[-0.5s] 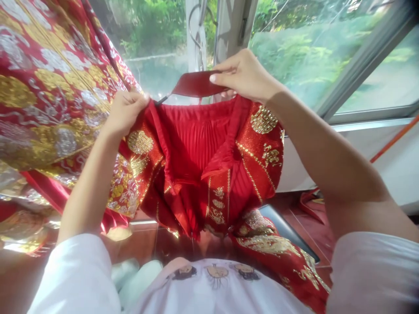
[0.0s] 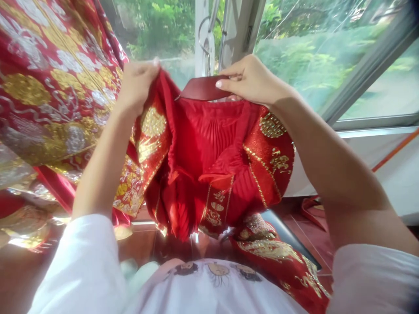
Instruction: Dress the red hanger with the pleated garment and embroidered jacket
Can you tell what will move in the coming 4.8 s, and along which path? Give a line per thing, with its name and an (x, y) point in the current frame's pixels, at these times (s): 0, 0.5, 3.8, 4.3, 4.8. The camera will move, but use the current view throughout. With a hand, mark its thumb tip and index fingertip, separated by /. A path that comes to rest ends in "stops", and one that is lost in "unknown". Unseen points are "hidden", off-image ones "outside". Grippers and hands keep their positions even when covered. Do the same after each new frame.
left hand: (164, 62)/(153, 90) (174, 105)/(169, 110) (158, 104)/(155, 121) (160, 104)/(146, 117) (172, 95)/(161, 110)
right hand: (218, 88)/(219, 95) (263, 99)/(256, 81) (276, 95)/(286, 113) (274, 99)/(272, 109) unknown

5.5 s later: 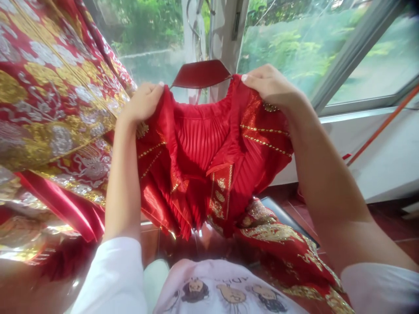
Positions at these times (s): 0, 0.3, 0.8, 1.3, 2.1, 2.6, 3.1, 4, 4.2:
left hand: (165, 83)/(153, 102) (169, 80)/(152, 100) (166, 81)/(154, 101) (152, 92)/(137, 113) (155, 81)/(147, 103) unknown
right hand: (241, 78)/(259, 87) (240, 78)/(260, 86) (236, 78)/(257, 89) (239, 76)/(262, 89) (244, 72)/(245, 87) (256, 70)/(259, 91) (270, 124)/(272, 105) (206, 204)/(204, 207) (207, 207)/(204, 208)

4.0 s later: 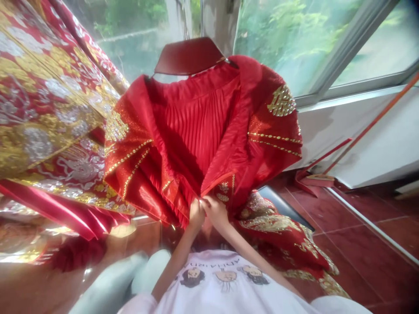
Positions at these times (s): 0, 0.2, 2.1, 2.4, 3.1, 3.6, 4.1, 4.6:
left hand: (203, 201)/(204, 206) (203, 202)/(206, 208) (197, 185)/(201, 190) (196, 179)/(200, 184) (200, 184)/(199, 183) (194, 186)/(199, 184) (195, 188)/(202, 190) (204, 196)/(211, 202)
right hand: (203, 200)/(201, 202) (204, 203)/(202, 204) (196, 179)/(199, 189) (195, 167)/(194, 174) (192, 164)/(190, 173) (202, 197)/(206, 206) (210, 176)/(210, 183) (198, 188)/(199, 192)

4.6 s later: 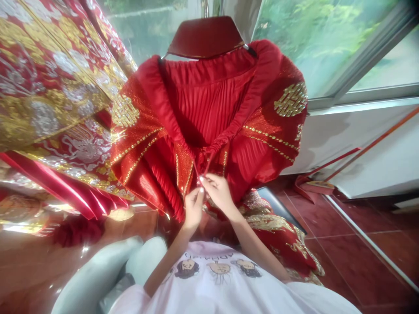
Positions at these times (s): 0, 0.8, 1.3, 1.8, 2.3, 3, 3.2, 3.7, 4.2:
red pleated garment with gold embroidery: (206, 141) (208, 141) (208, 140) (208, 143) (208, 144) (206, 145) (207, 148) (206, 151) (203, 150)
left hand: (203, 187)/(210, 194) (201, 170)/(203, 163) (195, 172)/(191, 172) (182, 182)/(178, 178) (167, 183)/(165, 179) (203, 175)/(209, 177) (204, 177)/(204, 183) (158, 153)/(156, 156) (207, 155)/(205, 156)
right hand: (199, 179)/(199, 183) (201, 186)/(203, 194) (201, 188)/(200, 192) (199, 188)/(200, 195) (203, 185)/(205, 194) (203, 186)/(203, 193) (206, 182)/(205, 185) (237, 158)/(230, 158) (214, 161)/(211, 155)

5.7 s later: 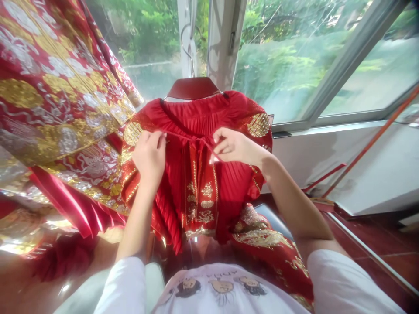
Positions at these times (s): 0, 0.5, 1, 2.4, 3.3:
left hand: (164, 137)/(166, 137) (205, 141)/(204, 144) (203, 147)/(203, 149) (190, 140)/(185, 140) (160, 113)/(155, 107)
right hand: (215, 158)/(218, 144) (209, 138)/(205, 135) (208, 143)/(207, 138) (218, 132)/(220, 128) (244, 105)/(241, 104)

